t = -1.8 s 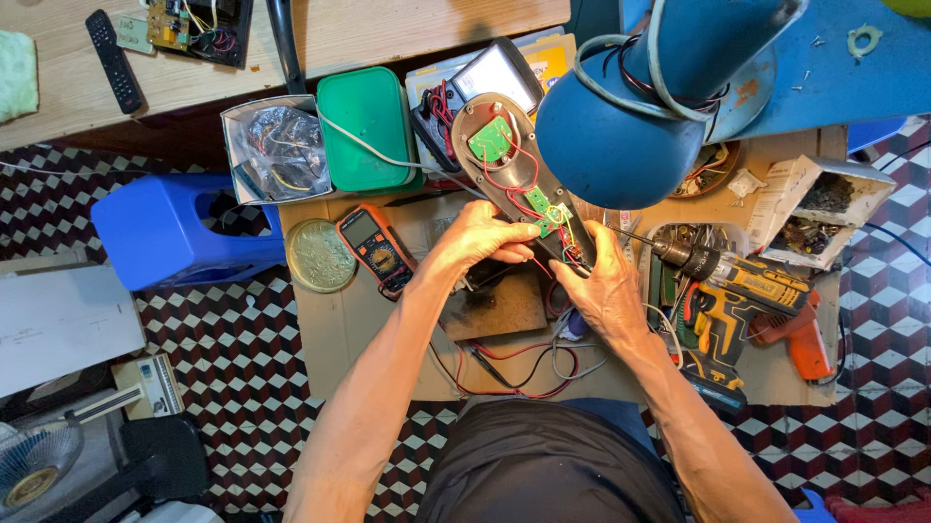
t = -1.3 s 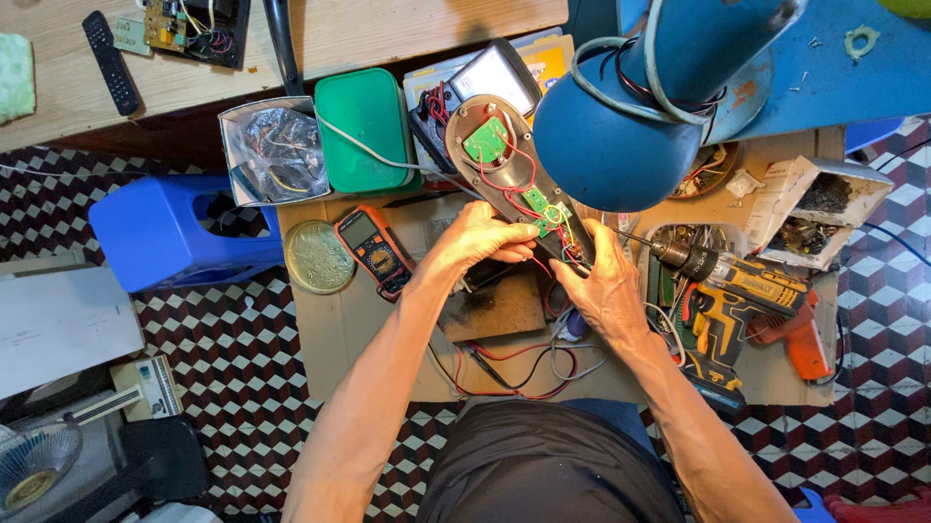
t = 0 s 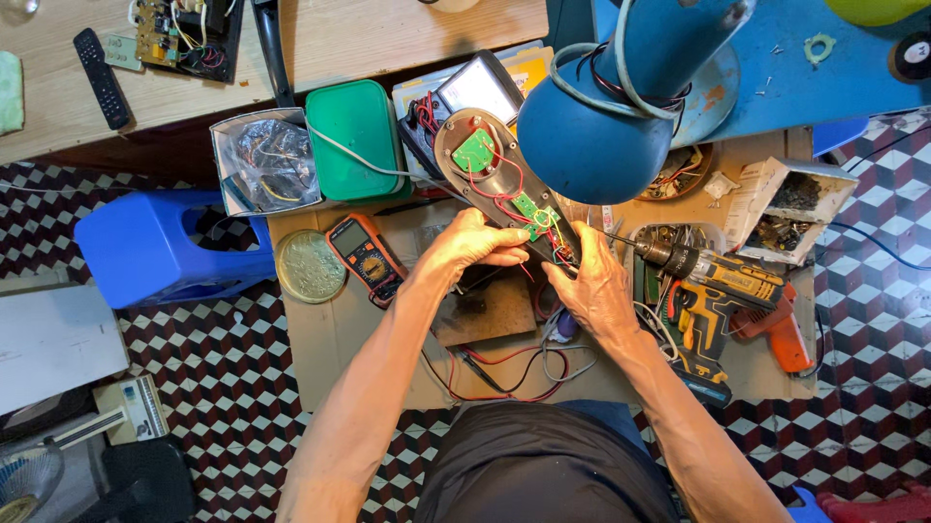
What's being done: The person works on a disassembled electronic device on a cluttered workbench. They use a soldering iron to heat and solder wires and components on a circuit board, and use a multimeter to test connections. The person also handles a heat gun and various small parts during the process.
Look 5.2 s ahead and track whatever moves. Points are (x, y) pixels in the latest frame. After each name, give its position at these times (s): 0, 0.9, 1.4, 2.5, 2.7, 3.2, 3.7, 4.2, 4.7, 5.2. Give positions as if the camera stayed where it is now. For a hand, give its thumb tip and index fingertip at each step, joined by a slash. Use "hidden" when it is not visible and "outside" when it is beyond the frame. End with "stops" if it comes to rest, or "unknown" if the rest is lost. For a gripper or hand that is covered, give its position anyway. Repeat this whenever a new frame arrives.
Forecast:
opened device housing with green circuit boards: (524, 208) (513, 190) (520, 187) (498, 209) (497, 206) (497, 210) (490, 215) (490, 207) stops
orange soldering gun: (778, 325) (778, 325) (778, 325) (778, 325) (778, 325) (778, 325) (778, 325) (797, 330) (791, 314) (791, 314)
left hand: (523, 234)/(522, 229) (512, 219)/(515, 218) (512, 213)/(515, 211) (489, 231)/(492, 228) (485, 231)/(491, 232) (487, 233)/(492, 228) (483, 242)/(490, 235) (478, 232)/(481, 221) (476, 221)/(481, 216) (476, 230)/(483, 228)
right hand: (547, 268)/(576, 223) (540, 253)/(570, 201) (565, 257)/(604, 197) (848, 292)/(867, 269) (925, 254)/(912, 241) outside (900, 406)/outside (829, 413)/(870, 394) (657, 371)/(665, 344) (596, 319)/(604, 298)

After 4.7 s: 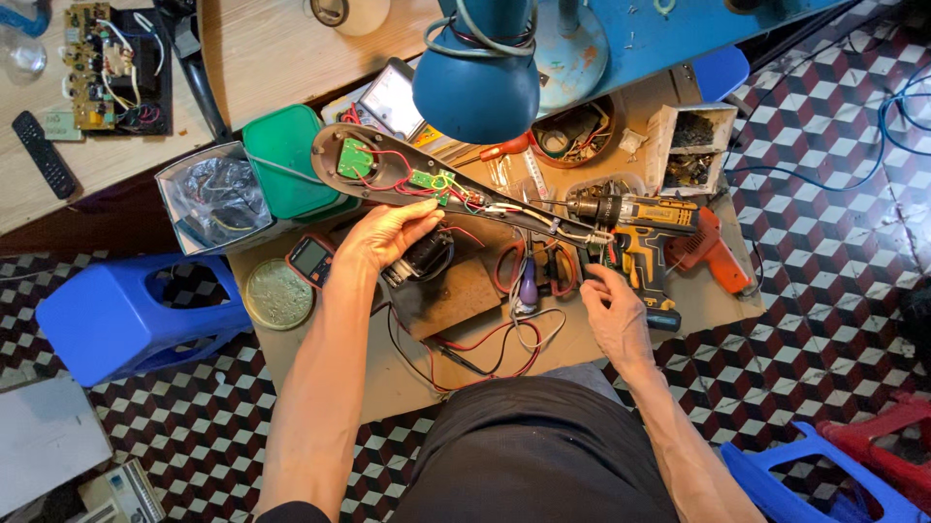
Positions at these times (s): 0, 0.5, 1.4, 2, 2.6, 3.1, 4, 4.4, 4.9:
opened device housing with green circuit boards: (433, 185) (434, 188) (434, 182) (430, 181) (431, 186) (443, 186) (447, 198) (445, 197) (447, 189)
blue gooseneck desk lamp: (483, 46) (483, 46) (483, 46) (483, 46) (483, 46) (483, 46) (484, 35) (501, 34) (520, 2)
grey-white power cord: (532, 325) (532, 325) (536, 292) (513, 298) (508, 307) hidden hidden hidden hidden
right hand: (587, 286)/(591, 267) (541, 266)/(546, 251) (534, 249)/(527, 260) (516, 261)/(511, 263) (533, 266)/(527, 268) (638, 126)/(634, 111) (568, 3)/outside outside (609, 1)/outside

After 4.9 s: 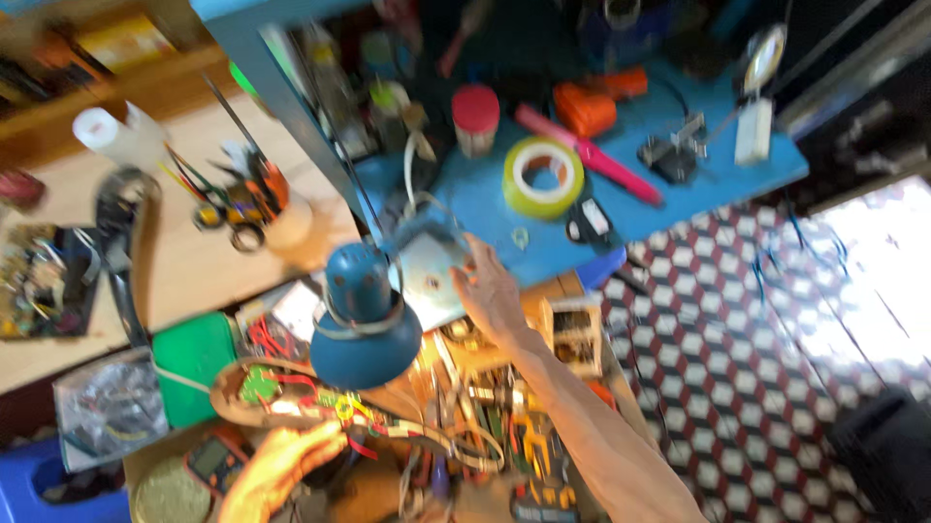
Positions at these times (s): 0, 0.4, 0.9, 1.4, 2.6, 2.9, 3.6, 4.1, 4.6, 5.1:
opened device housing with green circuit boards: (337, 408) (331, 409) (336, 403) (347, 398) (409, 365) (418, 389) (403, 416) (414, 414) stops
yellow and black cordless drill: (532, 433) (532, 433) (532, 433) (532, 433) (532, 433) (532, 433) (532, 433) (542, 421) (691, 465) outside
left hand: (330, 428)/(335, 418) (330, 435)/(338, 428) (330, 433)/(338, 426) (331, 428)/(339, 414) (244, 440)/(255, 413) (208, 516)/(223, 494) outside outside (527, 515)/(520, 510) outside/(551, 495)
right hand: (456, 276)/(467, 241) (574, 350)/(608, 332) (522, 345)/(536, 319) (466, 366)/(468, 352) (388, 463)/(407, 425) (404, 481)/(425, 451) (417, 522)/(433, 484) (530, 469)/(560, 449) (661, 512)/(676, 503) outside

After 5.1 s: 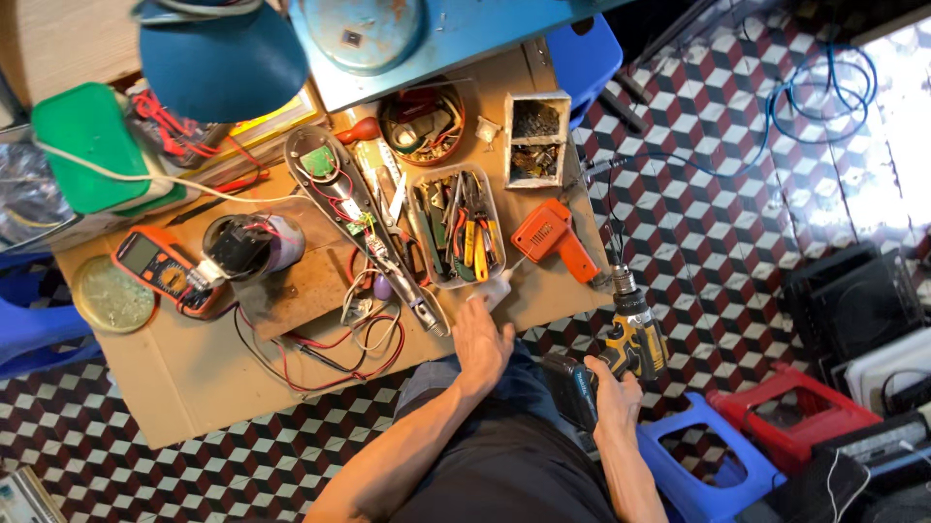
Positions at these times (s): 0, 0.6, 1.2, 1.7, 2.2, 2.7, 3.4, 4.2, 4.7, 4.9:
yellow and black cordless drill: (633, 346) (614, 342) (595, 336) (609, 370) (612, 409) (592, 297) (515, 252) stops
orange soldering gun: (550, 237) (550, 237) (550, 237) (550, 237) (562, 234) (620, 240) (562, 147) outside outside outside
small white squeeze bottle: (492, 292) (500, 236) outside outside stops
left hand: (510, 326)/(487, 291) (521, 250)/(496, 217) outside (545, 156)/(520, 112) (563, 257)/(542, 203) (626, 266)/(580, 201) (581, 178)/(516, 98) outside outside outside
right hand: (589, 359)/(596, 360) (576, 363)/(587, 367) (557, 335)/(566, 341) (562, 383)/(571, 388) (568, 420)/(587, 431) (523, 308)/(553, 307) (614, 188)/(630, 122) outside/(783, 36) outside outside

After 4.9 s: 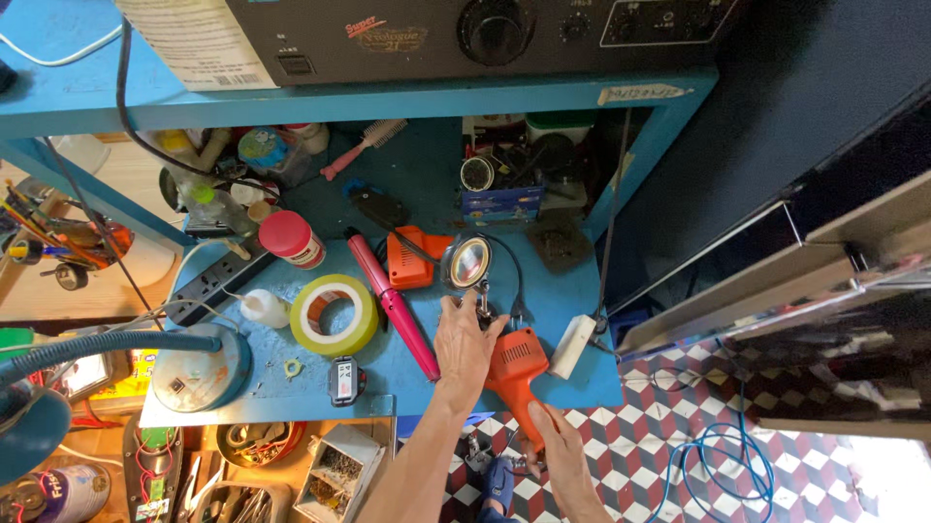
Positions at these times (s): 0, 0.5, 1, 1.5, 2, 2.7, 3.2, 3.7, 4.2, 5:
orange soldering gun: (515, 369) (493, 336) stops
helping-hands magnifier stand: (473, 298) (457, 282) stops
small round cup of black screws: (477, 173) (477, 173) (465, 169) (519, 185) (482, 379) (393, 411) (312, 499) outside (192, 444) (222, 363)
left hand: (503, 320)/(475, 292) (476, 350)/(438, 316) (449, 386)/(406, 360) (449, 371)/(420, 354) (456, 370)/(475, 359) (368, 408)/(387, 395) (274, 509)/(303, 482) outside (146, 452)/(184, 428) (184, 357)/(215, 348)
right hand: (537, 410)/(524, 423) (529, 353)/(536, 351) (468, 179)/(462, 145) (509, 190)/(520, 175) (475, 381)/(478, 358) (393, 410)/(395, 406) (301, 509)/(282, 476) outside/(292, 496) (257, 200)/(259, 190) (255, 178)/(246, 176)

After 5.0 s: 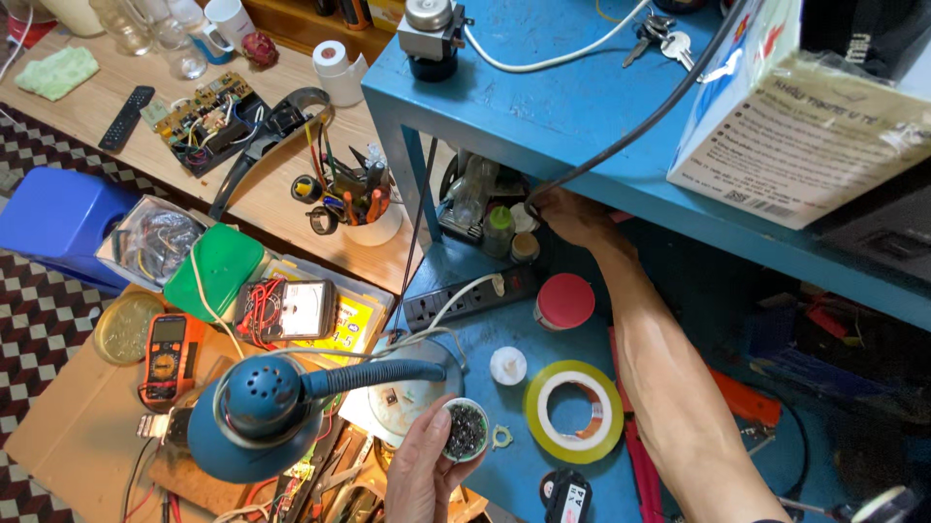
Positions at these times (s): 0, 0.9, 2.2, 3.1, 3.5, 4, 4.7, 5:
small round cup of black screws: (461, 430) (469, 446) (460, 475) (474, 473) (482, 467) (468, 463) (456, 476) (439, 517)
small white-capped bottle: hidden (555, 227) (556, 208) (540, 207) stops
left hand: (439, 416)/(453, 401) (449, 425)/(457, 419) (437, 462)/(448, 445) (448, 461)/(463, 446) (457, 456)/(472, 441) (443, 448)/(460, 436) (437, 469)/(450, 448) (429, 516)/(436, 485)
right hand: (541, 213)/(528, 203) (576, 206)/(572, 215) (545, 218)/(549, 215) (582, 217)/(578, 202) (580, 170)/(576, 169) (557, 235)/(562, 243) (571, 283)/(569, 272) (557, 398)/(551, 385)

